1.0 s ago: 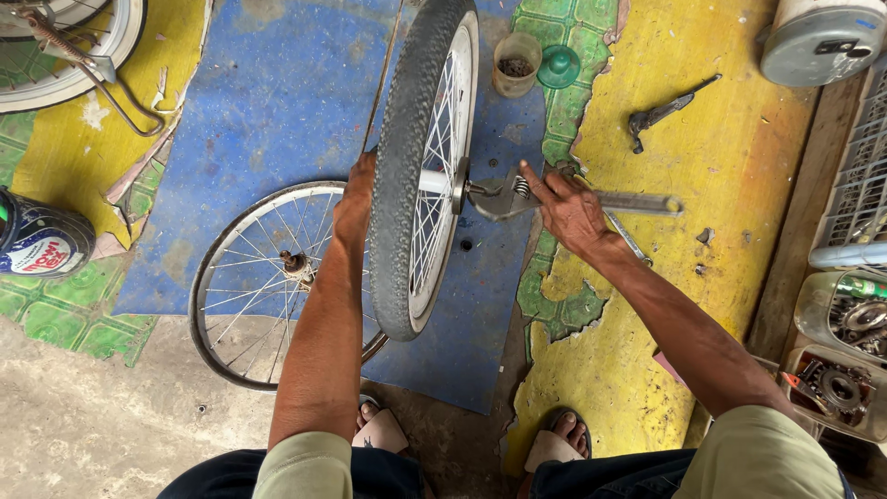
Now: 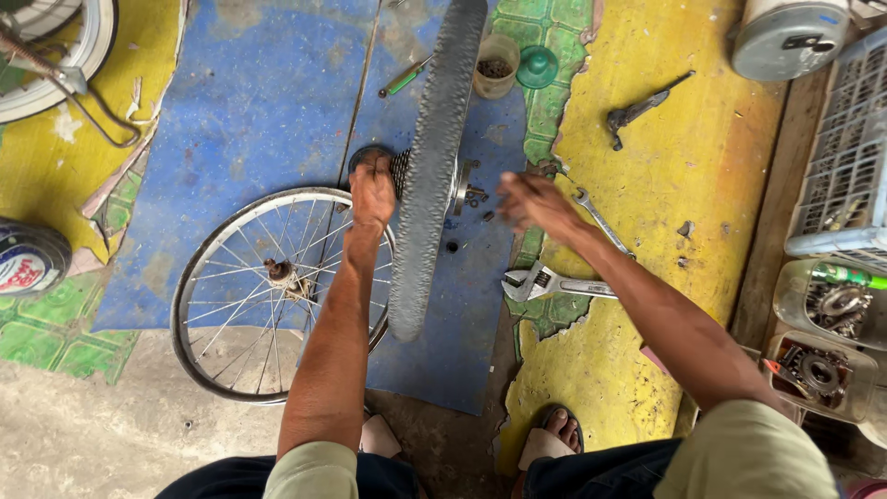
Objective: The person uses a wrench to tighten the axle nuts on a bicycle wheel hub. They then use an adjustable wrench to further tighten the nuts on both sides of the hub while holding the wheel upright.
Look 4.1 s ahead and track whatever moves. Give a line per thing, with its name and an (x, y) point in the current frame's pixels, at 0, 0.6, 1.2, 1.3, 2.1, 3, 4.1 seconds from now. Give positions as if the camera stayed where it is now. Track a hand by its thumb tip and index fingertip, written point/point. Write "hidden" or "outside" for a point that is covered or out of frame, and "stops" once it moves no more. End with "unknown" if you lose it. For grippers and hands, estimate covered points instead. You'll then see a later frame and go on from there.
white-rimmed bicycle wheel with tire: (437, 166) (452, 171) (422, 169) (424, 168) (388, 164) (421, 163) (436, 164)
large silver adjustable wrench: (565, 286) (565, 286) (565, 286) (565, 286) (565, 286) (533, 275) (527, 264)
left hand: (383, 150)/(389, 150) (391, 152)/(395, 155) (379, 150)/(381, 148) (378, 147)/(378, 148) (409, 156)/(402, 150) (385, 172)/(378, 150) (383, 154)/(383, 163)
right hand: (506, 193)/(503, 204) (476, 181)/(481, 186) (569, 231)/(578, 206) (566, 230)/(574, 210) (550, 258)/(556, 237) (505, 259)/(510, 258) (499, 232)/(508, 231)

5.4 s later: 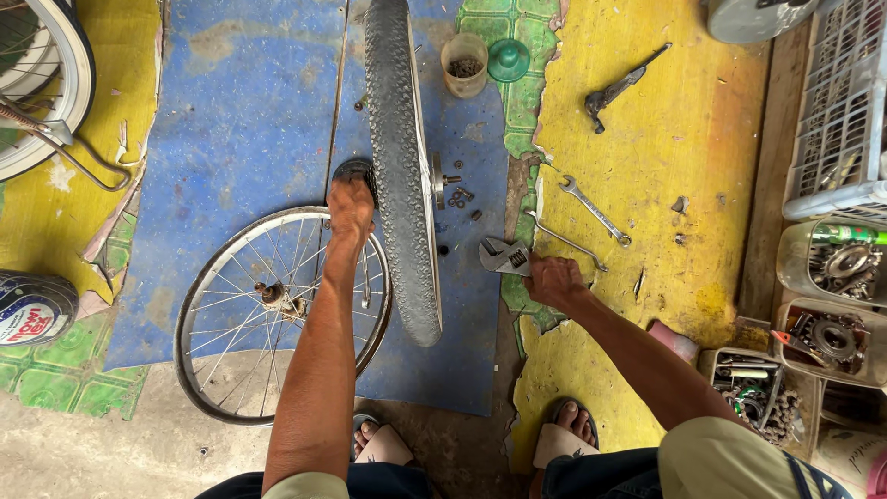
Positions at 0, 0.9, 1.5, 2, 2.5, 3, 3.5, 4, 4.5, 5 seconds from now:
white-rimmed bicycle wheel with tire: (405, 173) (403, 176) (408, 175) (405, 176) (399, 178) (401, 174) (457, 167) (550, 172) (553, 194) (549, 207)
large silver adjustable wrench: (552, 272) (550, 291) stops
offset ring wrench: (568, 243) (568, 243) (484, 222) (476, 231) (477, 227) (520, 212) (559, 235) (559, 235) hidden hidden
left hand: (354, 170)/(362, 185) (358, 175)/(362, 179) (360, 174)/(365, 185) (360, 175)/(366, 188) (354, 175)/(364, 192) (356, 176)/(363, 188) (386, 165)/(387, 176) (501, 169)/(490, 171) (530, 195)/(524, 170) (546, 204)/(536, 177)
right hand: (525, 277)/(536, 265) (561, 234)/(557, 226) (485, 206)/(469, 209) (478, 216)/(460, 223) (469, 202)/(456, 215) (515, 211)/(515, 216) (562, 99)/(524, 113) (656, 98)/(649, 102) (664, 134)/(656, 140) (655, 153)/(651, 162)

